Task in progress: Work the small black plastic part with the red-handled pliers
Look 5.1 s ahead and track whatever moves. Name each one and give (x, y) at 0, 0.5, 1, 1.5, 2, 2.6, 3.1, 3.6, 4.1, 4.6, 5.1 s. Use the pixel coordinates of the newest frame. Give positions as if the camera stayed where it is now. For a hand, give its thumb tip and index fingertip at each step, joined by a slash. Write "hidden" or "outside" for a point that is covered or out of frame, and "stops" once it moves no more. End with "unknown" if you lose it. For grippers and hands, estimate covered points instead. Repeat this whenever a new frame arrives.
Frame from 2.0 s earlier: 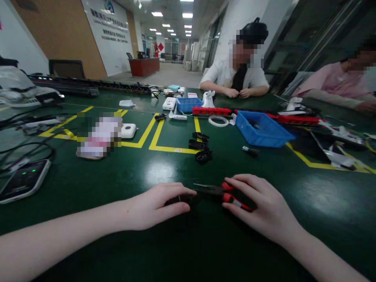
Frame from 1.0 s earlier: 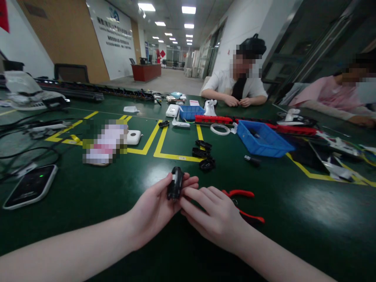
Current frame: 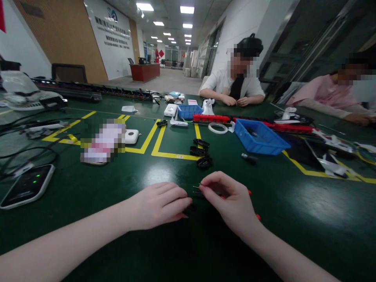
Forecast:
small black plastic part: (186, 210) (184, 213) (180, 209) (179, 206) (178, 202) (178, 202) (179, 201) (183, 192) (180, 184) (183, 184) (186, 189)
left hand: (185, 212)/(195, 206) (188, 218)/(189, 213) (186, 213)/(188, 208) (186, 209)/(189, 207) (187, 208)/(184, 208) (187, 208)/(186, 208) (188, 204)/(186, 207) (184, 194)/(185, 197) (183, 185)/(181, 188) (181, 183)/(183, 189) (184, 185)/(186, 190)
right hand: (204, 186)/(202, 187) (197, 200)/(190, 207) (196, 203)/(187, 200) (194, 202)/(185, 202) (192, 202)/(184, 204) (192, 205)/(187, 209) (195, 208)/(185, 206) (201, 203)/(187, 185) (214, 190)/(199, 179) (232, 205)/(233, 178) (237, 204)/(235, 186)

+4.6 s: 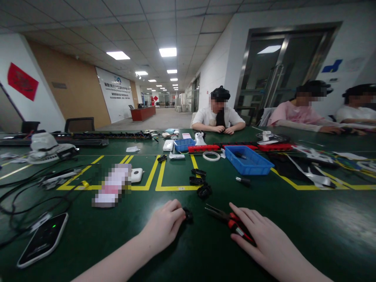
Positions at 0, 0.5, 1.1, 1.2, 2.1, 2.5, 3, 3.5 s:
small black plastic part: (184, 215) (188, 220) (187, 221) (187, 225) (190, 233) stops
red-handled pliers: (232, 220) (233, 219) (227, 227) (226, 230) (224, 241) stops
left hand: (183, 215)/(186, 222) (186, 216)/(188, 222) (187, 221)/(190, 223) (188, 226)/(193, 228) (193, 242)/(194, 240) (196, 250)/(197, 243) (194, 247)/(195, 243) (193, 246)/(195, 243)
right hand: (233, 232)/(228, 203) (236, 229)/(232, 211) (233, 238)/(228, 219) (232, 242)/(227, 220) (231, 252)/(223, 230) (232, 254)/(225, 230) (232, 252)/(224, 227) (231, 253)/(223, 228)

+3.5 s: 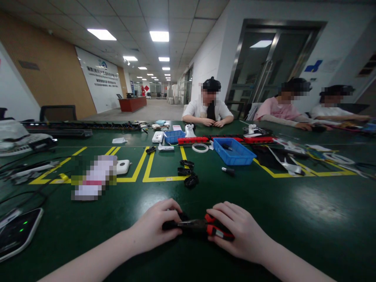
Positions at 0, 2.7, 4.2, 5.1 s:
red-handled pliers: (208, 226) (210, 213) (206, 221) (208, 225)
right hand: (212, 234)/(206, 213) (214, 219)/(209, 199) (211, 229)/(205, 209) (212, 233)/(206, 212)

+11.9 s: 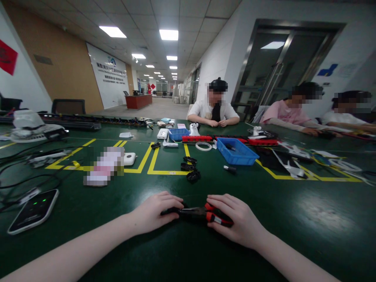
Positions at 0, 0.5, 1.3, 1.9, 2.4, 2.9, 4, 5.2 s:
right hand: (211, 221)/(206, 200) (213, 222)/(207, 201) (211, 221)/(206, 202) (213, 219)/(209, 199) (210, 221)/(206, 201) (209, 222)/(205, 202) (218, 213)/(206, 203) (218, 211)/(206, 203)

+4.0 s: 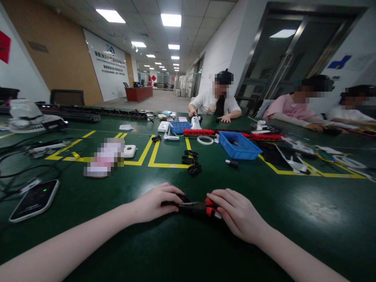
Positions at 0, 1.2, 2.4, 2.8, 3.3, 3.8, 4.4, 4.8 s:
right hand: (219, 206)/(208, 196) (219, 204)/(207, 196) (211, 216)/(206, 196) (211, 215)/(206, 196) (213, 211)/(208, 194) stops

